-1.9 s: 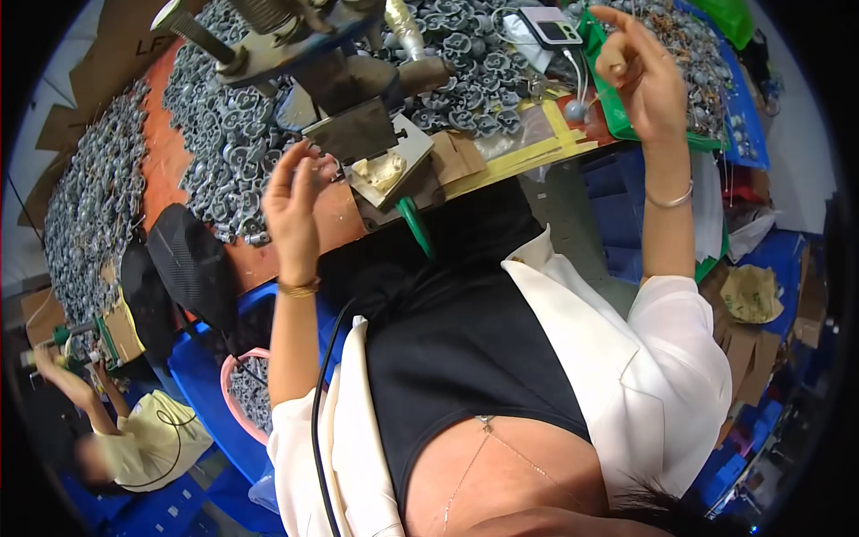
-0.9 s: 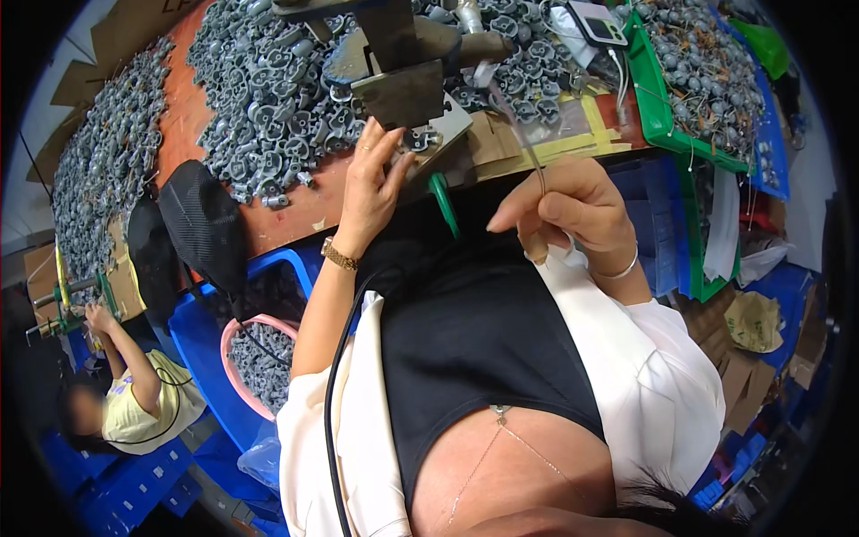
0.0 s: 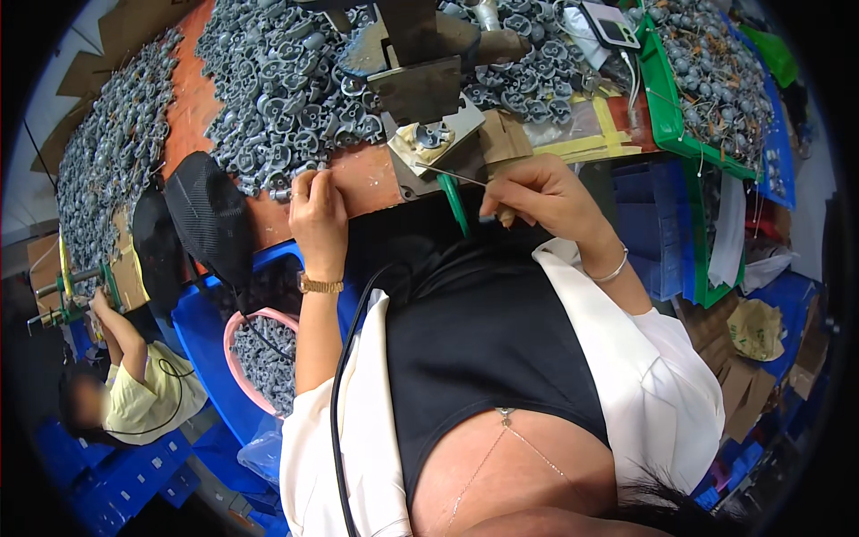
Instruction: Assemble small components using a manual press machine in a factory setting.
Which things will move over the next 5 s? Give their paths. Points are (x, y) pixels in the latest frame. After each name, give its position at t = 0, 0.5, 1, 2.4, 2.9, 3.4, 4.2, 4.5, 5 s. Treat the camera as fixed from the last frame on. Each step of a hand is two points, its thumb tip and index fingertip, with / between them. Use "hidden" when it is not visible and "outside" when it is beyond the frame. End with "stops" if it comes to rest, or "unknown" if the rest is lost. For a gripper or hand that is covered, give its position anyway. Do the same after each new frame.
press lever with red knob: (486, 13) (486, 13) (486, 13) outside (486, 17) stops
wire with gray ball: (483, 187) (452, 177) (447, 159) (447, 152) (466, 161) hidden hidden hidden hidden
gray plastic shell half: (317, 175) (383, 161) (424, 158) (439, 134) (460, 135) hidden hidden hidden hidden
wire with gray ball: hidden hidden hidden hidden hidden hidden (706, 93) (629, 165) (543, 233)
gray plastic shell half: hidden hidden hidden hidden hidden hidden (366, 125) (447, 138) (431, 140)
left hand: (333, 180)/(332, 170) (371, 169)/(373, 150) (426, 187)/(433, 158) (438, 152)/(434, 138) (450, 170)/(443, 177) (104, 186)/(105, 172) (369, 128)/(362, 105) (440, 149)/(435, 128) (427, 165)/(434, 135)
right hand: (491, 187)/(484, 205) (461, 184)/(467, 184) (458, 159)/(452, 165) outside (698, 24)/(695, 16) (745, 21)/(742, 27) (753, 63)/(741, 60) (665, 127)/(643, 147) (562, 245)/(551, 257)

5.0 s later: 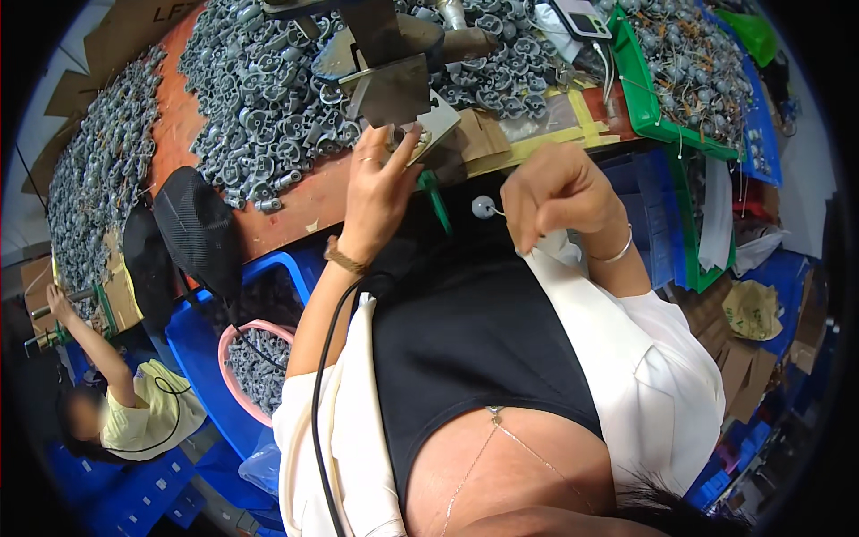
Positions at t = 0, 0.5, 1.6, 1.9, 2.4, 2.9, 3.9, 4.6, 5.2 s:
wire with gray ball: (517, 215) (464, 192) (408, 175) (427, 170) (419, 160) (412, 147) (449, 190) hidden hidden
gray plastic shell half: hidden hidden (394, 171) (408, 166) (428, 158) (411, 131) hidden hidden hidden
wire with gray ball: hidden hidden hidden hidden hidden hidden hidden (718, 21) (562, 105)
gray plastic shell half: hidden hidden hidden hidden hidden hidden hidden (268, 94) (405, 131)
left hand: (407, 163)/(412, 133) (306, 173)/(311, 154) (394, 178)/(405, 148) (357, 183)/(369, 166) (417, 182)/(411, 155) (405, 147)/(399, 129) (441, 195)/(444, 209) (288, 88)/(267, 88) (417, 147)/(396, 128)
right hand: (535, 225)/(527, 238) (481, 201)/(473, 216) (413, 175)/(411, 193) (432, 158)/(427, 161) (418, 166)/(422, 157) (429, 134)/(444, 134) (680, 17)/(691, 22) unknown

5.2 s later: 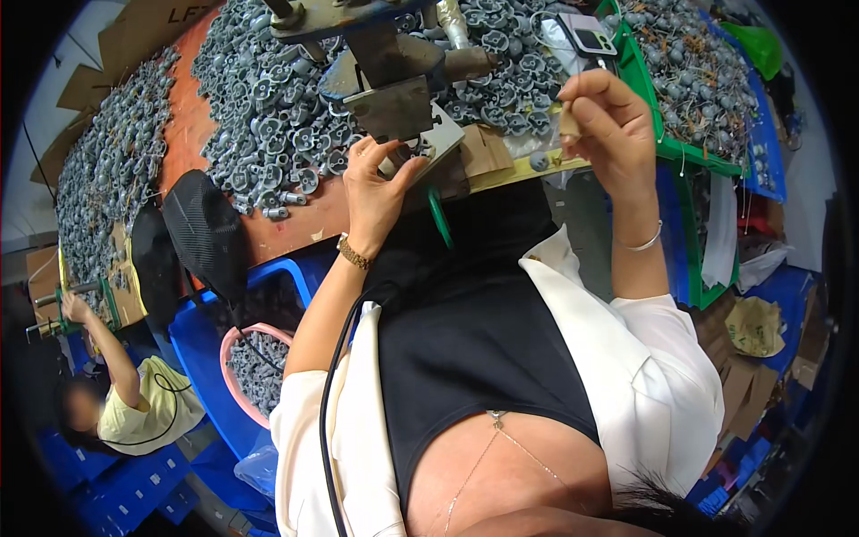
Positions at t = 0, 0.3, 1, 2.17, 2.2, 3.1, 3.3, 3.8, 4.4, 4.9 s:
press lever with red knob: (451, 21) (451, 21) (451, 21) (451, 21) (451, 21) (465, 18) outside (456, 30) stops
wire with gray ball: (557, 128) (554, 165) (422, 167) (407, 186) (410, 193) (428, 172) (425, 175) (448, 190) hidden hidden
gray plastic shell half: hidden hidden (361, 149) (419, 183) (419, 189) (422, 152) (418, 158) hidden hidden hidden
left hand: (420, 165)/(400, 146) (344, 135)/(332, 117) (360, 152)/(358, 136) (387, 194)/(377, 161) (398, 196)/(389, 167) (416, 169)/(412, 154) (418, 173)/(414, 158) (439, 199)/(436, 208) (204, 134)/(198, 122) (346, 116)/(337, 111)
right hand: (581, 101)/(565, 92) (582, 144)/(581, 166) (436, 171)/(444, 170) (427, 178)/(429, 173) (424, 180)/(426, 172) (484, 10)/(475, 14) outside (668, 77)/(669, 72) unknown

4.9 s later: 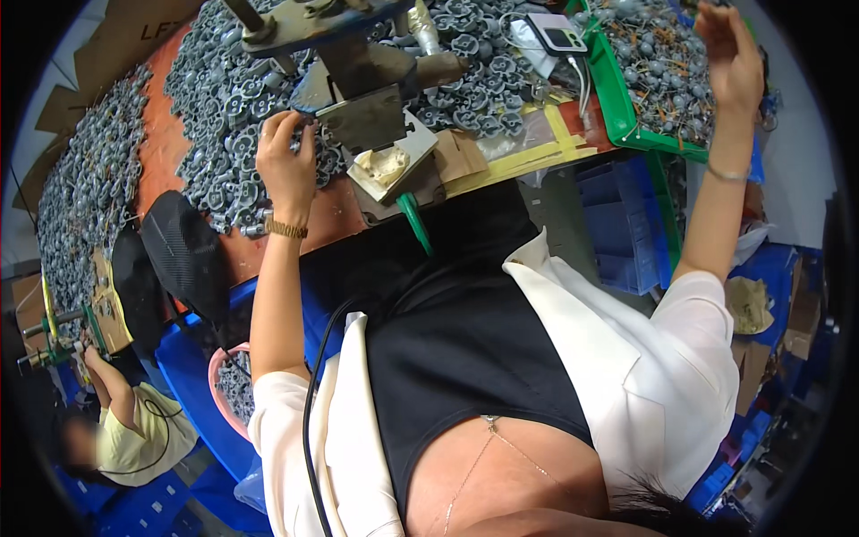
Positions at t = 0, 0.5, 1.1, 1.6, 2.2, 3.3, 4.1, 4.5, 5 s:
press lever with red knob: (421, 26) (421, 26) (421, 26) (421, 26) (421, 26) (421, 26) (551, 160) (418, 34) (418, 34)
wire with gray ball: (685, 54) (550, 164) (479, 192) (390, 192) (391, 190) (384, 178) (422, 177) (441, 177) hidden
gray plastic shell half: (298, 124) (373, 163) (383, 165) (383, 165) (383, 165) hidden hidden hidden hidden
gray plastic shell half: hidden hidden hidden (349, 179) (383, 188) (379, 165) (396, 165) (406, 163) hidden
left hand: (313, 130)/(304, 125) (381, 173)/(383, 159) (297, 126)/(298, 116) (335, 190)/(341, 177) (379, 193)/(387, 173) (373, 182)/(365, 169) (383, 180)/(384, 167) (402, 196)/(388, 212) (76, 231)/(73, 219)
right hand: (739, 20)/(722, 15) (565, 155)/(554, 171) (489, 200)/(482, 209) (403, 194)/(412, 194) (402, 195)/(403, 194) (392, 178)/(404, 174) (490, 153)/(509, 119) (602, 20)/(608, 7) (638, 19)/(644, 37)

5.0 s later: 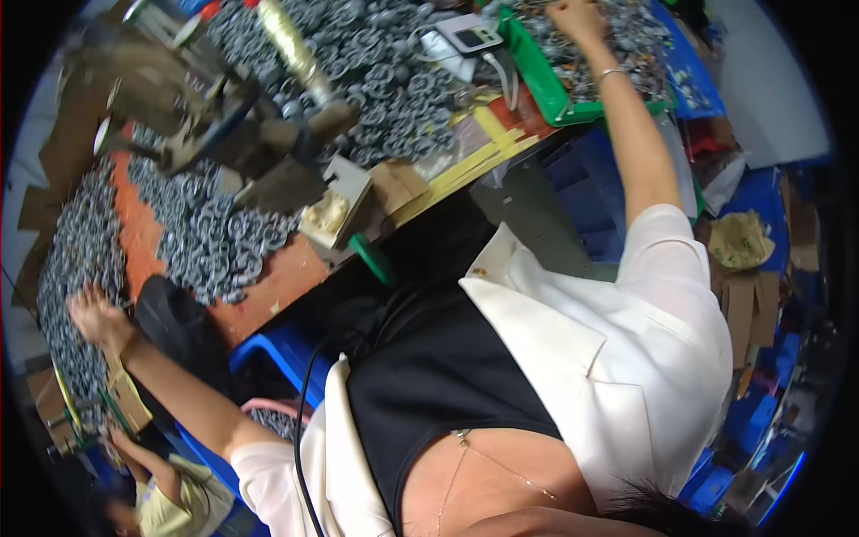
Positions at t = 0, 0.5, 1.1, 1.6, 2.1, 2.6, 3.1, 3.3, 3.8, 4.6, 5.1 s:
wire with gray ball: hidden hidden (566, 51) (453, 145) (387, 234) (370, 241) (357, 235) (330, 235) (315, 245) (323, 231) (325, 233)
gray plastic shell half: hidden (213, 161) (247, 208) (317, 214) (318, 216) (318, 216) (318, 216) (318, 216) (318, 216) (318, 216) hidden
gray plastic shell half: hidden hidden hidden hidden hidden (242, 175) (235, 196) (276, 223) (293, 241) (345, 221) (319, 224)
left hand: (83, 299)/(79, 289) (220, 166)/(205, 154) (261, 205)/(251, 193) (327, 225)/(308, 208) (238, 180)/(233, 164) (248, 186)/(244, 163) (233, 198)/(226, 178) (271, 231)/(258, 199) (288, 245)/(278, 214) (235, 262)/(243, 244) (320, 241)/(309, 231)
right hand: (559, 5)/(569, 22) outside outside (469, 105)/(442, 105) (391, 239)/(386, 241) (375, 246)/(366, 246) (360, 238)/(369, 246) (333, 237)/(347, 246) (318, 249)/(328, 257) (335, 228)/(341, 218) (327, 232)/(329, 218)

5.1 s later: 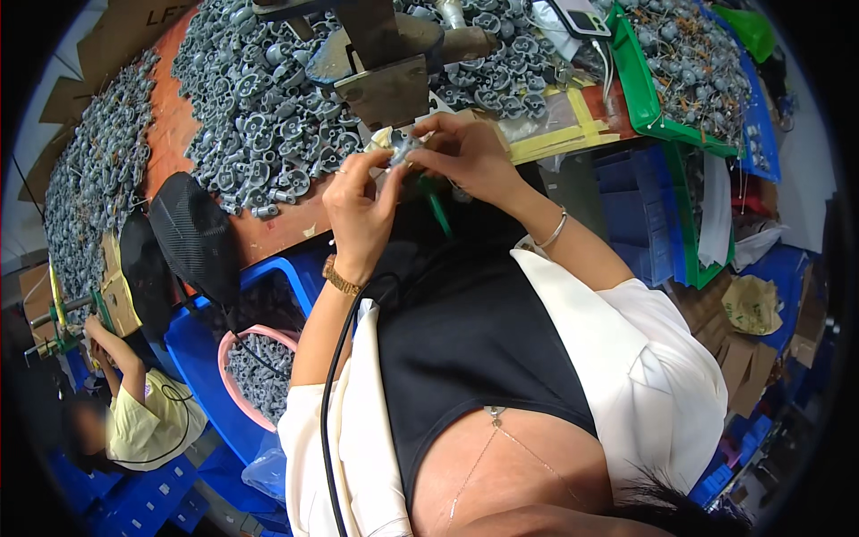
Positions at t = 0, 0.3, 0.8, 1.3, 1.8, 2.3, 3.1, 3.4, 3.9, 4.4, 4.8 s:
press lever with red knob: (450, 13) (450, 13) outside (569, 206) (467, 10) (467, 10) (467, 10) (467, 10) (467, 10) hidden hidden
wire with gray ball: (409, 161) (409, 148) (422, 165) (431, 171) (443, 257) hidden hidden hidden hidden hidden hidden
gray plastic shell half: (404, 149) (408, 134) (412, 142) (426, 152) (381, 202) hidden hidden hidden hidden hidden hidden
wire with gray ball: hidden hidden hidden hidden hidden hidden (669, 102) (576, 201) (513, 251) (513, 248) (519, 234)
left hand: (402, 168)/(392, 155) (401, 144)/(391, 132) (405, 165)/(399, 149) (416, 174)/(403, 154) (291, 199)/(312, 215) (243, 200)/(238, 171) (138, 211)/(121, 170) unknown
right hand: (414, 160)/(415, 145) (419, 152)/(421, 121) outside (556, 326)/(612, 303) (639, 72)/(640, 70) (668, 46)/(675, 45) (678, 62)/(696, 82) (580, 192)/(594, 181) (514, 256)/(519, 243) (538, 255)/(527, 237) (571, 275)/(552, 271)

